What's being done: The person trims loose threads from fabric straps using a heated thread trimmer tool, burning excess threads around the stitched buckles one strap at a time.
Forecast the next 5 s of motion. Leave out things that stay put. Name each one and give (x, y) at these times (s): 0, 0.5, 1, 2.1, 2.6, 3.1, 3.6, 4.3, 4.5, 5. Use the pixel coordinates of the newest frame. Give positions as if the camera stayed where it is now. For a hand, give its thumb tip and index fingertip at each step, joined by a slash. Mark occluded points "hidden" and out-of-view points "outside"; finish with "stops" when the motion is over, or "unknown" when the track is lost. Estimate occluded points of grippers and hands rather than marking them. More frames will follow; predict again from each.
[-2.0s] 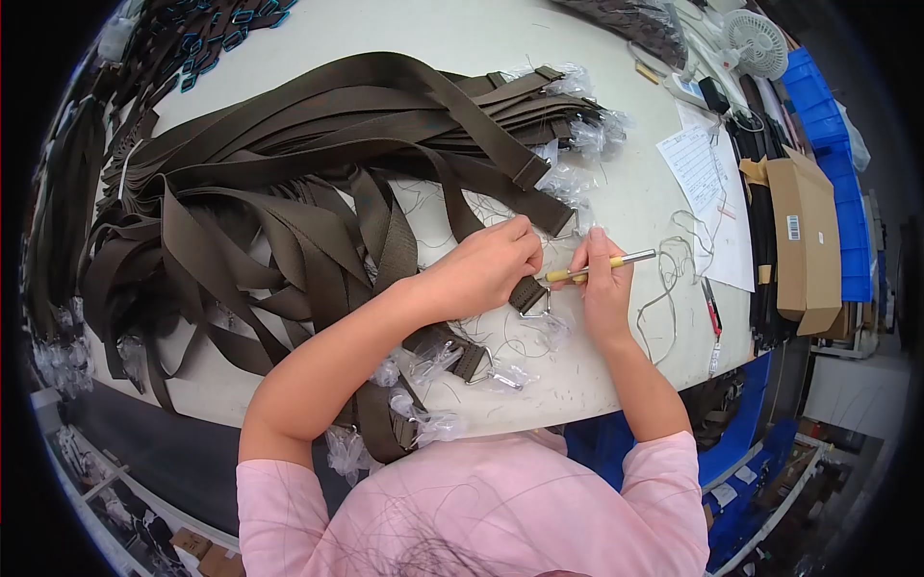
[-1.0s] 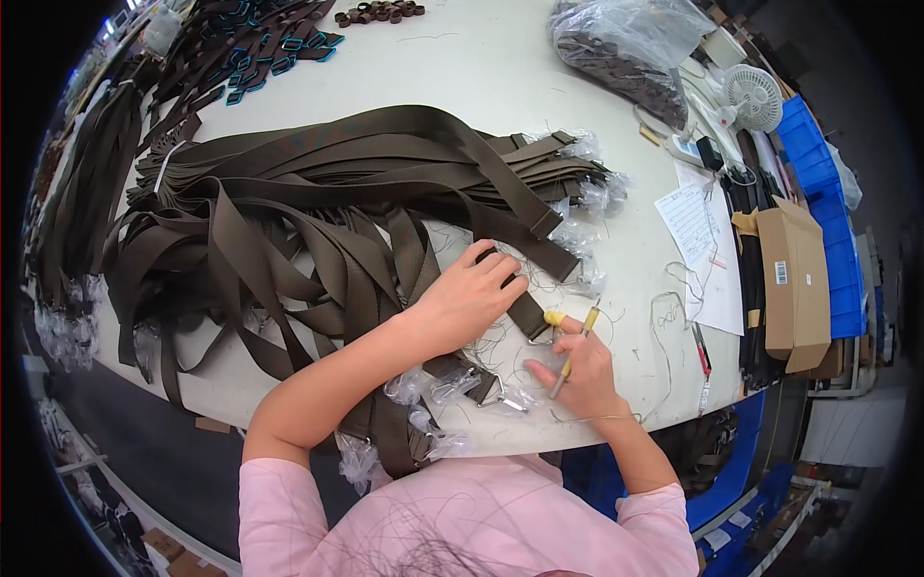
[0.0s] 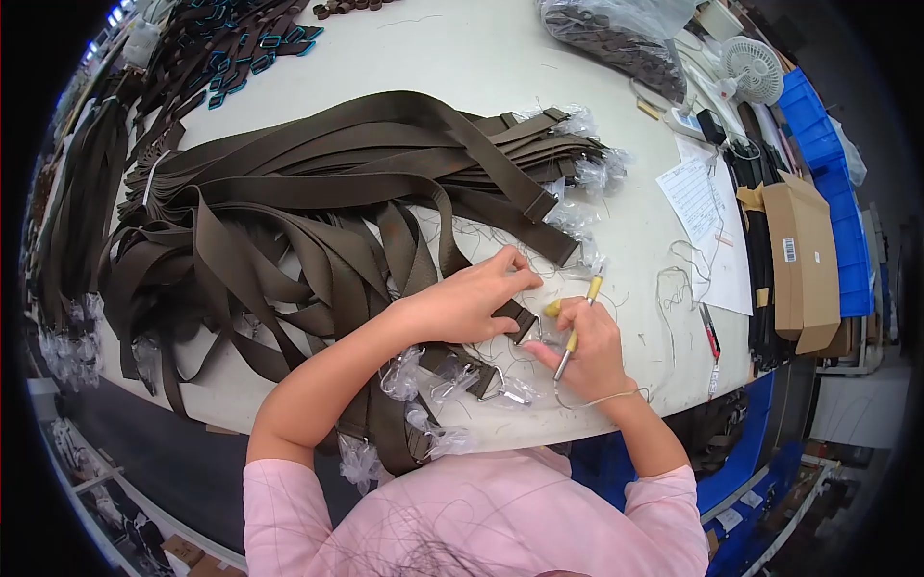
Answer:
yellow heated thread trimmer pen: (579, 325) (564, 339) (570, 328) (569, 325) (601, 296) (591, 299) (629, 290) (591, 299) stops
brown webbing strap with metal clasp: (397, 185) (416, 185) (382, 175) (375, 172) (392, 180) (396, 182) stops
left hand: (514, 328)/(538, 283) (515, 332)/(533, 292) (520, 303)/(521, 294) (519, 299)/(517, 290) (521, 299)/(520, 290) (520, 299)/(523, 291) (498, 331)/(510, 302) (519, 314)/(521, 307) stops
right hand: (535, 339)/(562, 322) (528, 350)/(551, 347) (535, 335)/(558, 332) (530, 330)/(553, 314) (594, 266)/(568, 301) (580, 271)/(556, 304) (636, 259)/(604, 288) (585, 267)/(564, 304) stops

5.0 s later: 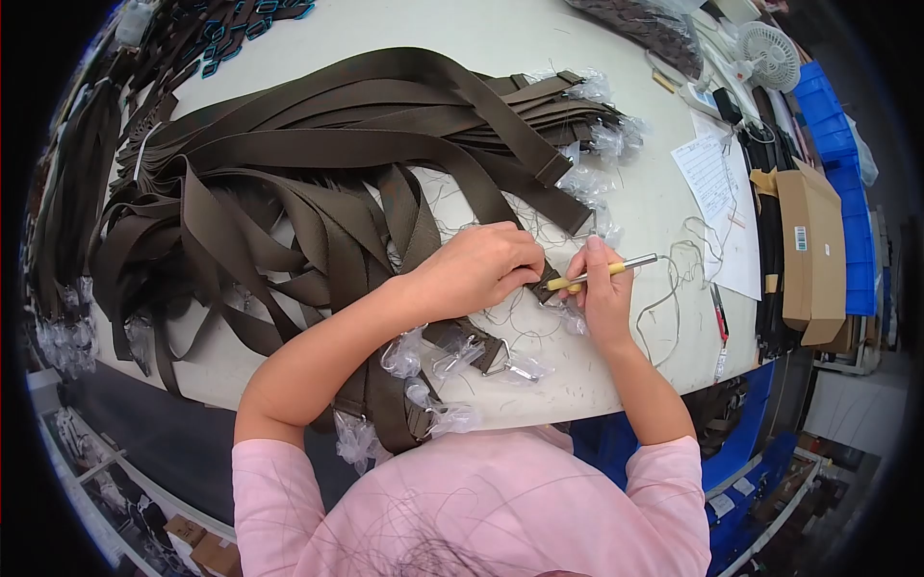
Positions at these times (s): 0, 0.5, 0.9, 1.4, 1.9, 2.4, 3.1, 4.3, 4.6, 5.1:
yellow heated thread trimmer pen: (602, 270) (643, 261) (606, 281) (603, 282) (602, 282) (602, 282) (602, 282) (633, 271) (640, 261) (626, 264)
brown webbing strap with metal clasp: (396, 149) (393, 147) (401, 149) (397, 148) (395, 148) (396, 147) (401, 147) (411, 149) (430, 146) (426, 149)
left hand: (530, 281)/(529, 274) (520, 263)/(529, 246) (523, 294)/(548, 271) (523, 294)/(545, 270) (523, 293)/(547, 268) (522, 295)/(545, 269) (523, 293)/(545, 267) (533, 279)/(533, 271) (557, 287)/(565, 267) (561, 272)/(565, 267)
right hand: (594, 238)/(573, 274) (655, 225)/(629, 258) (602, 249)/(579, 286) (595, 250)/(575, 285) (596, 249)/(575, 285) (599, 246)/(576, 285) (596, 247)/(575, 284) (634, 235)/(606, 270) (638, 228)/(612, 260) (616, 234)/(593, 263)

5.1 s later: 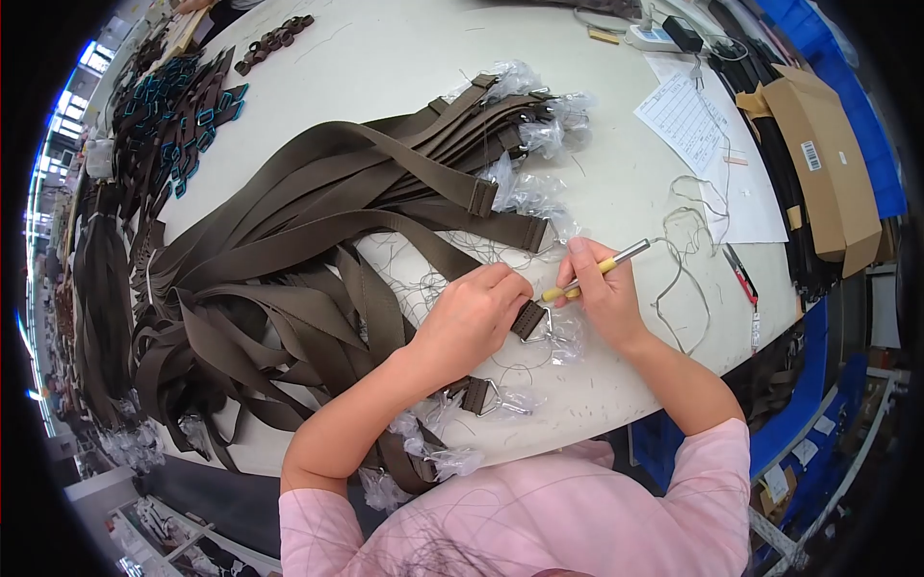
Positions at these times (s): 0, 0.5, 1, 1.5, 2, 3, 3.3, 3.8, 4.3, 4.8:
yellow heated thread trimmer pen: (595, 270) (594, 270) (644, 247) (610, 248) (571, 283) (553, 218) (614, 200) (618, 203) (617, 204) (629, 212)
brown webbing strap with metal clasp: (354, 224) (358, 222) (346, 228) (283, 327) (288, 356) (286, 323) stops
brown webbing strap with metal clasp: (349, 134) (349, 134) (349, 134) (349, 134) (349, 134) (268, 179) (276, 232) (314, 271) stops
left hand: (523, 301)/(525, 295) (520, 299)/(525, 291) (465, 283)/(481, 265) (332, 447)/(333, 432) (448, 460)/(432, 441) (370, 131)/(361, 124) (446, 312)/(449, 303) unknown
right hand: (573, 241)/(560, 279) (569, 243)/(557, 279) (636, 222)/(616, 209) (572, 245)/(585, 234) (540, 292)/(549, 278) (527, 227)/(544, 216) (576, 192)/(601, 189) (579, 199)/(604, 190) (583, 200)/(604, 193) (597, 205)/(617, 200)

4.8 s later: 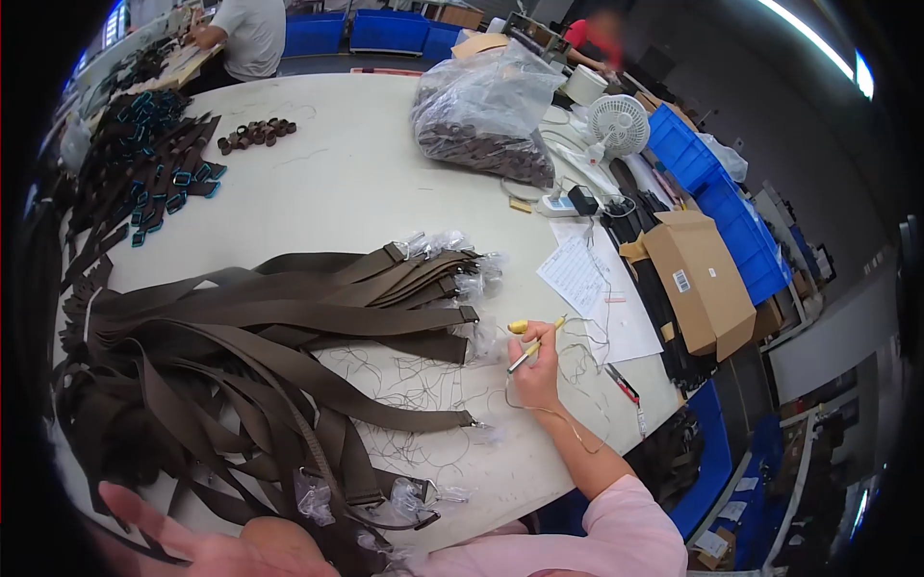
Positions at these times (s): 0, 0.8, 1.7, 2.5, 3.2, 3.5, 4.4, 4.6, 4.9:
yellow heated thread trimmer pen: (534, 346) (525, 346) (518, 344) stops
right hand: (511, 343)/(526, 339) (496, 344)/(511, 336) (493, 344)/(509, 336) (498, 342)/(511, 335) (496, 347)/(510, 337) stops

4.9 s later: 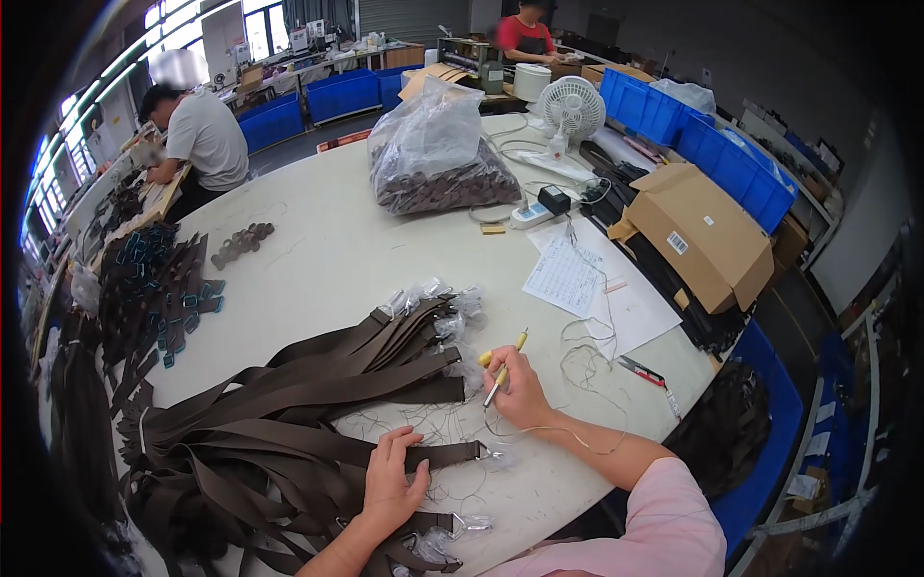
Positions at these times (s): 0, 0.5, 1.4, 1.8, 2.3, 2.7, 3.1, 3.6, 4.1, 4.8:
yellow heated thread trimmer pen: (504, 369) (489, 405) (482, 412) (471, 444) (488, 419) (473, 379) (463, 362) (503, 393) (498, 442) (532, 401)
brown webbing strap with metal clasp: hidden hidden hidden (242, 477) (265, 476) stops
brown webbing strap with metal clasp: (325, 443) (318, 441) (307, 443) (307, 441) (295, 441) (298, 442) (279, 465) (291, 478) (296, 456) (305, 462)
brown webbing strap with metal clasp: (349, 388) (349, 388) (349, 388) (349, 388) (349, 388) (349, 388) (326, 387) (320, 424) (328, 432) (335, 430)
left hand: (425, 468)/(420, 440) (426, 508)/(404, 453) outside/(402, 549) outside/(355, 558) (446, 478)/(432, 443) (450, 491)/(452, 467) (465, 503)/(462, 476) (467, 510)/(467, 491) (407, 501)/(412, 477) (425, 487)/(417, 455)
right hand: (484, 379)/(493, 366) (481, 417)/(481, 406) (475, 427)/(473, 416) (464, 457)/(464, 444) (468, 430)/(476, 421) (454, 388)/(463, 380) (452, 375)/(452, 360) (478, 410)/(484, 399) (472, 460)/(487, 447) (498, 409)/(517, 405)

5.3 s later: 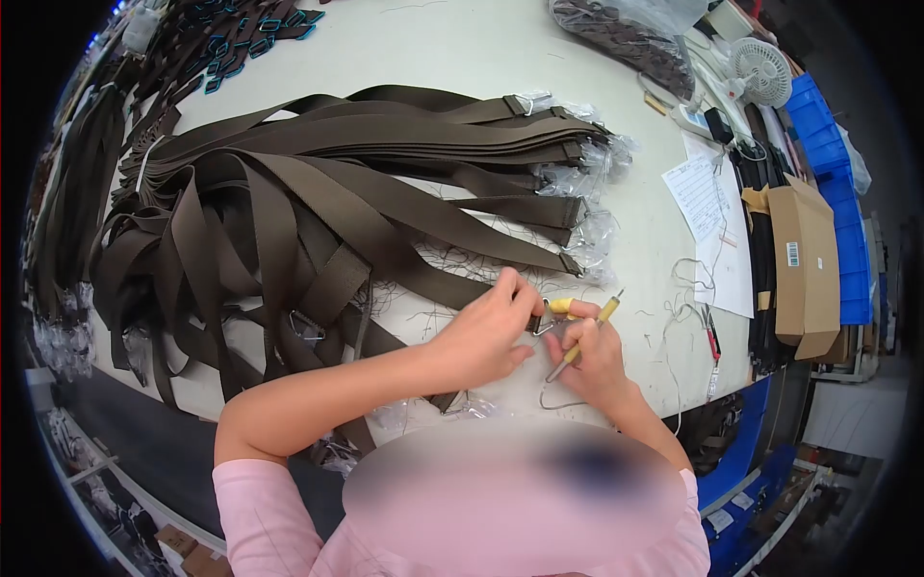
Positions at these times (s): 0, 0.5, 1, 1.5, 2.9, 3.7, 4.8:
yellow heated thread trimmer pen: (582, 340) (573, 313) (572, 288) (574, 289) (556, 323) (561, 317) (571, 308)
brown webbing strap with metal clasp: (361, 235) (365, 195) (362, 188) (360, 191) (368, 205) (374, 209) (367, 197)
left hand: (526, 350)/(537, 309) (500, 299)/(518, 259) (500, 265)/(503, 255) (502, 269)/(505, 262) (510, 316)/(525, 295) (520, 305)/(519, 295) (496, 294)/(510, 283)
right hand: (548, 340)/(571, 341) (537, 313)/(560, 312) (538, 281)/(559, 287) (537, 285)/(562, 288) (540, 331)/(543, 324) (534, 324)/(551, 315) (532, 299)/(559, 306)

